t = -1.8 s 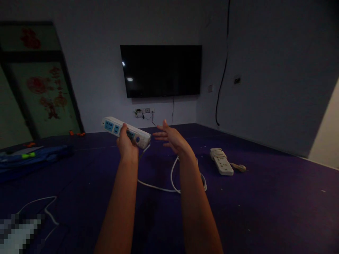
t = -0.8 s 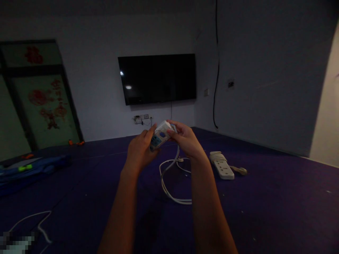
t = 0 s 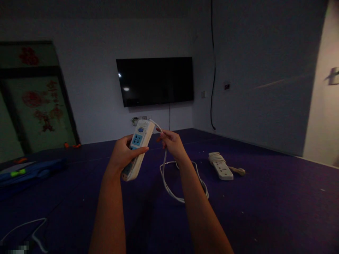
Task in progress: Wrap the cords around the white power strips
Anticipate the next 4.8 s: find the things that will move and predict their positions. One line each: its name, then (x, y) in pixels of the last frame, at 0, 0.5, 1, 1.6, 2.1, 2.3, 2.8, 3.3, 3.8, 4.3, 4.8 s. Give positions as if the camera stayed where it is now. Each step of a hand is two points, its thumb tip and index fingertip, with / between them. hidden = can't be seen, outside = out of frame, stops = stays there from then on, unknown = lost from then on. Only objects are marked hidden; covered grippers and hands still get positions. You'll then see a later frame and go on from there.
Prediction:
white power strip with blue sockets and cord: (137, 148) (133, 147) (115, 140) (134, 148) (147, 154) (147, 154) (149, 153) (153, 154) (150, 152) (142, 145) (129, 142)
left hand: (149, 148)/(145, 141) (142, 144)/(138, 140) (128, 139)/(111, 124) (140, 152)/(148, 137) (148, 162)/(161, 146) (157, 165)/(161, 145) (172, 161)/(162, 144) (174, 168)/(167, 141) (171, 164)/(167, 137) (161, 150)/(150, 130) (143, 140)/(128, 129)
right hand: (159, 132)/(155, 130) (144, 147)/(140, 147) (144, 151)/(140, 149) (155, 138)/(155, 142) (161, 133)/(159, 137) (164, 129)/(161, 135) (167, 126)/(164, 132) (171, 132)/(172, 136) (164, 136)/(163, 141) (156, 141)/(158, 143) (147, 147)/(148, 155)

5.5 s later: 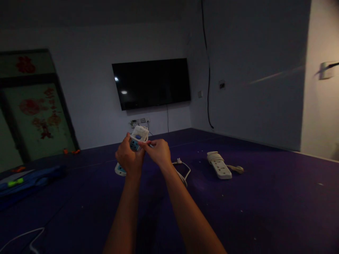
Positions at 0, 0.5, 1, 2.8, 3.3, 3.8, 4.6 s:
white power strip with blue sockets and cord: (133, 147) (148, 146) (147, 147) (138, 148) (135, 145) (140, 143) (144, 147)
left hand: (144, 142)/(128, 133) (146, 137)/(140, 130) (139, 135)/(144, 138) (132, 136)/(137, 136) (137, 139)/(134, 132) (146, 146)/(134, 130) (139, 142)/(144, 138)
right hand: (138, 143)/(146, 151) (153, 133)/(155, 144) (149, 137)/(149, 142) (151, 142)/(153, 150) (140, 146)/(143, 152) (136, 142)/(145, 152) (140, 143)/(144, 149)

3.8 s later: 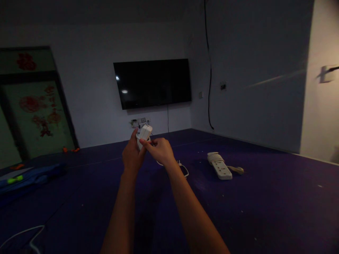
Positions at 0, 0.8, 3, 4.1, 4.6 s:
white power strip with blue sockets and cord: (142, 142) (146, 146) (68, 156) (73, 154) (86, 151)
left hand: (148, 145)/(137, 129) (142, 141)/(147, 137) unknown
right hand: (139, 141)/(147, 151) (143, 142)/(146, 148) (185, 156)/(185, 156) (150, 165)/(152, 164) unknown

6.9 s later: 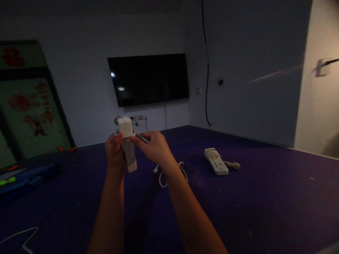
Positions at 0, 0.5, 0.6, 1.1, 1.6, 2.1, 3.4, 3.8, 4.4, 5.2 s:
white power strip with blue sockets and cord: (128, 144) (126, 143) (125, 142) (127, 137) (136, 145) (136, 140) (124, 132) (126, 132) (142, 136) (142, 140)
left hand: (122, 132)/(129, 131) (129, 137)/(122, 130) (132, 137)/(121, 128) (142, 140)/(127, 122) (133, 131)/(131, 129) (138, 131)/(136, 132) unknown
right hand: (129, 137)/(133, 146) (127, 144)/(134, 146) (127, 144)/(133, 146) (138, 134)/(143, 139) (144, 131)/(149, 136) (141, 131)/(149, 133) (131, 140)/(128, 137) (124, 138)/(131, 142) (148, 124)/(150, 137) (149, 128)/(151, 142)

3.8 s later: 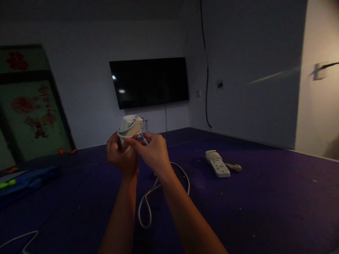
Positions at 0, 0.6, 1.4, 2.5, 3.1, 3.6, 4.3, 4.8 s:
white power strip with blue sockets and cord: (129, 134) (145, 139) (144, 143) (137, 137) (144, 139) (144, 139) (141, 140) (138, 141)
left hand: (138, 136)/(123, 133) (145, 135)/(140, 129) (144, 133)/(142, 146) (144, 136)/(128, 131) (141, 136)/(136, 125) (142, 136)/(129, 124) (140, 137)/(131, 130) (137, 140)/(130, 135)
right hand: (128, 141)/(133, 144) (150, 127)/(152, 140) (151, 130)/(153, 144) (146, 133)/(151, 141) (152, 132)/(155, 140) (152, 130)/(155, 137) (150, 137)/(150, 139) (152, 145)/(151, 151)

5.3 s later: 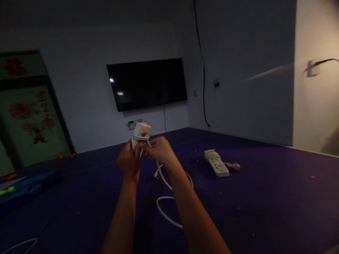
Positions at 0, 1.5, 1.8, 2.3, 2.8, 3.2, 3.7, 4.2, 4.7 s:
white power strip with blue sockets and cord: (139, 141) (141, 142) (136, 144) (133, 143) (128, 143) (131, 141) (139, 139) (148, 143) (143, 148)
left hand: (139, 144)/(132, 141) (134, 140)/(139, 141) (127, 140)/(139, 147) (131, 138)/(131, 151) unknown
right hand: (139, 146)/(145, 154) (136, 140)/(141, 147) (133, 144)/(138, 150) (137, 146)/(147, 154) (138, 149)/(140, 152) (131, 147)/(143, 155) (136, 138)/(147, 152) (150, 132)/(158, 149) (144, 138)/(153, 151)

